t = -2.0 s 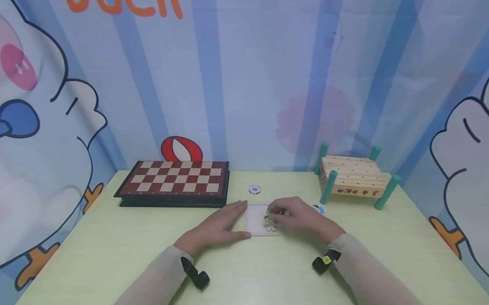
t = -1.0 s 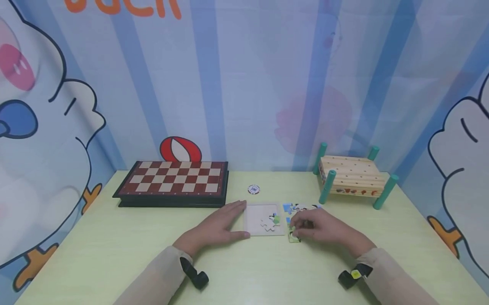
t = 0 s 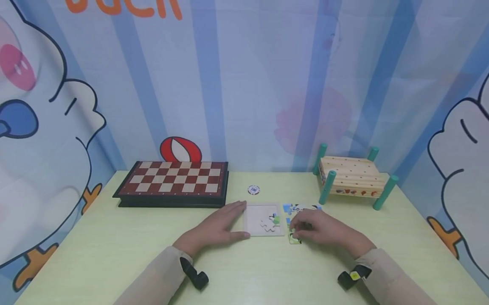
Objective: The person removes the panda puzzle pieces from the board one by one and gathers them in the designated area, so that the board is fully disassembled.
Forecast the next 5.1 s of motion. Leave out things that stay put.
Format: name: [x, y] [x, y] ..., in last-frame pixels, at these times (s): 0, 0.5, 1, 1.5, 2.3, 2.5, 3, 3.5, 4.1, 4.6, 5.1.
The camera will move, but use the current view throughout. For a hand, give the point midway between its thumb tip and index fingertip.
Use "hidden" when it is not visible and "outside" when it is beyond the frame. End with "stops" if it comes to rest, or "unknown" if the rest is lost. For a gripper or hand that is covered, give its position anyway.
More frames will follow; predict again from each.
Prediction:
right hand: [288, 227] [289, 228] [289, 228] [289, 226] [289, 219] [289, 220] [274, 219] [263, 219] [265, 224] [265, 218] [264, 215]

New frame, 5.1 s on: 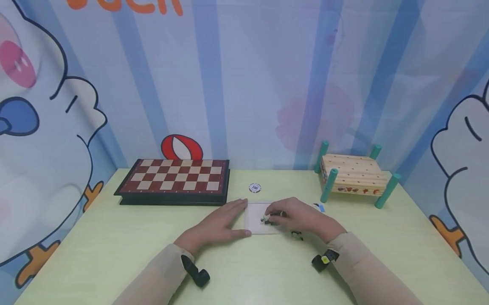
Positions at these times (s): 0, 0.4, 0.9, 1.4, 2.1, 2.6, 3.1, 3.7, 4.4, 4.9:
black and white panda puzzle piece: [268, 219] [268, 218] [269, 216] [279, 215] [316, 236] stops
right hand: [265, 213] [265, 210] [267, 211] [277, 210] [310, 228] [308, 229] [308, 229] [308, 229] [307, 225] [304, 217]

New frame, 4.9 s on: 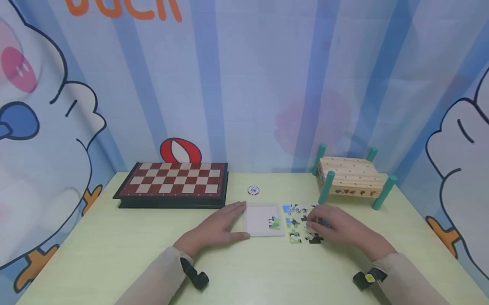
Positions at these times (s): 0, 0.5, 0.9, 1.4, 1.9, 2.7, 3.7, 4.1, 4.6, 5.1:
green and blue panda puzzle piece: [274, 223] [274, 223] [275, 222] [274, 221] [275, 220] [274, 218] [274, 218] [275, 216] [279, 216] [301, 216]
right hand: [302, 219] [276, 214] [271, 216] [271, 217] [270, 217] [270, 215] [270, 215] [271, 212] [275, 211] [295, 212]

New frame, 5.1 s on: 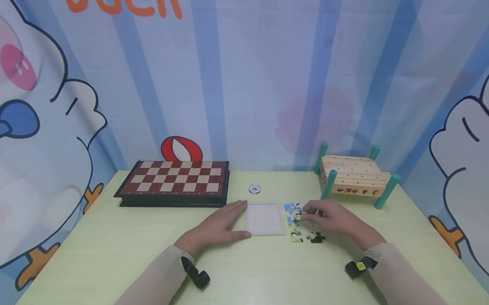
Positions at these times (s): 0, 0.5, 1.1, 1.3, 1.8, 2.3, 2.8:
green and blue panda puzzle piece: [303, 215] [332, 229] [333, 236] stops
right hand: [296, 211] [324, 222] [327, 229] stops

